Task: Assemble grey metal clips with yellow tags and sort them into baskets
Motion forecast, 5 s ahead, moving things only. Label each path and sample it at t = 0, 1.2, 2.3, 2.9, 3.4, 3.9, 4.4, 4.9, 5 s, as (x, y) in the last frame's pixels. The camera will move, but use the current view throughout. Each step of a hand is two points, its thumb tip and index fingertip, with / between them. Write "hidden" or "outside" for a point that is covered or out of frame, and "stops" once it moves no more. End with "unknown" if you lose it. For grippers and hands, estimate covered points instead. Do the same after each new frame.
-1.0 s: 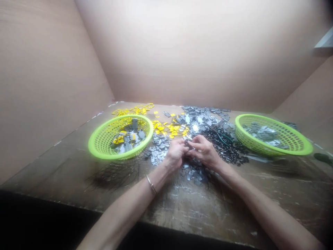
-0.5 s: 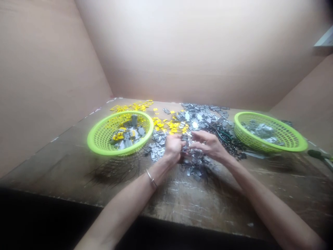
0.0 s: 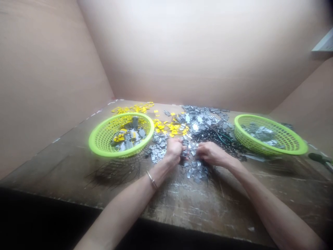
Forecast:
yellow tag: hidden hidden hidden (179, 129) (187, 125) (188, 143) stops
left hand: (188, 149)/(187, 144) (190, 151)/(193, 147) (191, 143)/(187, 146) (187, 146)/(185, 144) (187, 145)/(186, 143) (192, 146)/(191, 145) (192, 150)/(193, 146) (189, 151)/(191, 150) (189, 151)/(192, 150)
right hand: (199, 155)/(199, 159) (197, 150)/(191, 149) (193, 153)/(187, 149) (181, 128)/(182, 130) (189, 127)/(188, 128) (192, 150)/(188, 145) stops

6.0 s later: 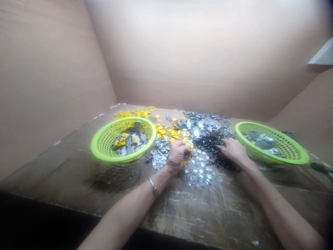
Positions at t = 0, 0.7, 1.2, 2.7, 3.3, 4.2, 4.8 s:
grey metal clip: (188, 151) (191, 156) (194, 155) (191, 160) (188, 151) (190, 150) (192, 151)
yellow tag: (191, 149) (193, 155) (197, 154) (192, 160) (191, 148) (192, 148) (194, 149)
slim dark metal blade tool: hidden hidden hidden hidden hidden (221, 137) (210, 159)
left hand: (192, 147)/(191, 149) (196, 152)/(197, 152) (197, 149)/(198, 151) (198, 149)/(198, 154) (192, 150)/(191, 149) (195, 151)/(193, 151) (196, 152)/(195, 149)
right hand: (218, 142)/(221, 141) (198, 165)/(195, 150) (201, 165)/(197, 148) (197, 165)/(193, 150) (222, 145)/(224, 144) (225, 144)/(229, 151) (223, 170)/(223, 168)

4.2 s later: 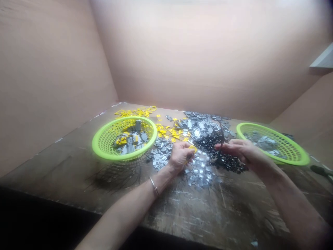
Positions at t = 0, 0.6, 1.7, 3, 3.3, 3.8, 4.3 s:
grey metal clip: (190, 150) (193, 150) (194, 155) (198, 153) (199, 151) stops
yellow tag: (193, 148) (195, 149) (196, 155) (200, 151) (201, 149) stops
slim dark metal blade tool: (222, 138) (211, 159) (207, 160) (207, 138) (211, 137) (214, 137) (214, 136)
left hand: (196, 151)/(194, 151) (197, 152)/(196, 149) (197, 159)/(198, 153) (201, 153)/(201, 155) (201, 150)/(202, 152) stops
right hand: (226, 145)/(230, 151) (224, 170)/(224, 169) (220, 176)/(210, 171) (205, 151)/(203, 145) (209, 151)/(207, 144) stops

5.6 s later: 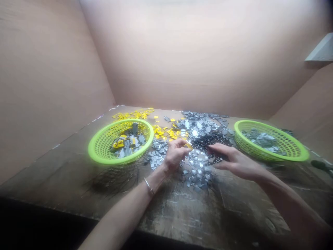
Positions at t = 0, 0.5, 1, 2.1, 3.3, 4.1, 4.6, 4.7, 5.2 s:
slim dark metal blade tool: (207, 150) (201, 154) (198, 155) hidden hidden hidden hidden hidden hidden
grey metal clip: hidden hidden hidden hidden (188, 145) (195, 155) (195, 154) (191, 151) (189, 152)
left hand: (191, 150)/(190, 148) (194, 154)/(193, 147) (196, 153)/(189, 156) (137, 121)/(145, 120) (185, 143)/(185, 144) (196, 154)/(196, 155) (198, 154)/(198, 150) (195, 152)/(194, 150) (196, 156)/(194, 153)
right hand: (215, 164)/(206, 151) (208, 167)/(202, 163) (206, 168)/(202, 167) (220, 144)/(227, 147) (200, 154)/(194, 149) (201, 152)/(198, 149) (198, 152)/(196, 153) (202, 149)/(201, 149) (210, 148)/(212, 151)

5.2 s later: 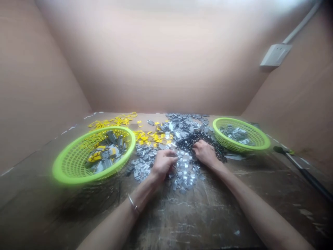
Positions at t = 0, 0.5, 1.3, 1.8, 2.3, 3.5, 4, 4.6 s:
grey metal clip: (173, 156) (175, 156) (173, 154) (152, 141) (150, 141) (175, 152) (176, 152) (179, 155)
left hand: (180, 159)/(178, 156) (178, 159)/(177, 156) (177, 157)/(176, 152) (154, 140)/(153, 138) (153, 141)/(153, 138) (178, 156)/(174, 149) (177, 155)/(177, 149) (180, 157)/(181, 154)
right hand: (194, 148)/(196, 151) (196, 150)/(196, 152) (195, 150)/(193, 149) (194, 150)/(193, 150) (199, 150)/(197, 149) (184, 158)/(179, 151) (186, 156)/(185, 156) (185, 158)/(183, 158)

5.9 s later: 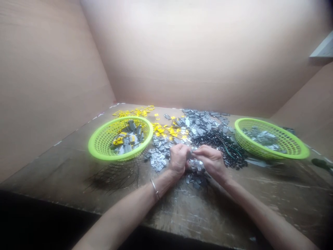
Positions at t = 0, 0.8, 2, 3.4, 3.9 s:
left hand: (189, 149)/(191, 152) (196, 151)/(196, 149) (196, 149)/(195, 153) (198, 153)/(197, 147) (196, 154)/(198, 152)
right hand: (196, 155)/(194, 156) (198, 152)/(197, 153) (200, 155)/(198, 158) (200, 154)/(200, 147) (200, 157)/(193, 157)

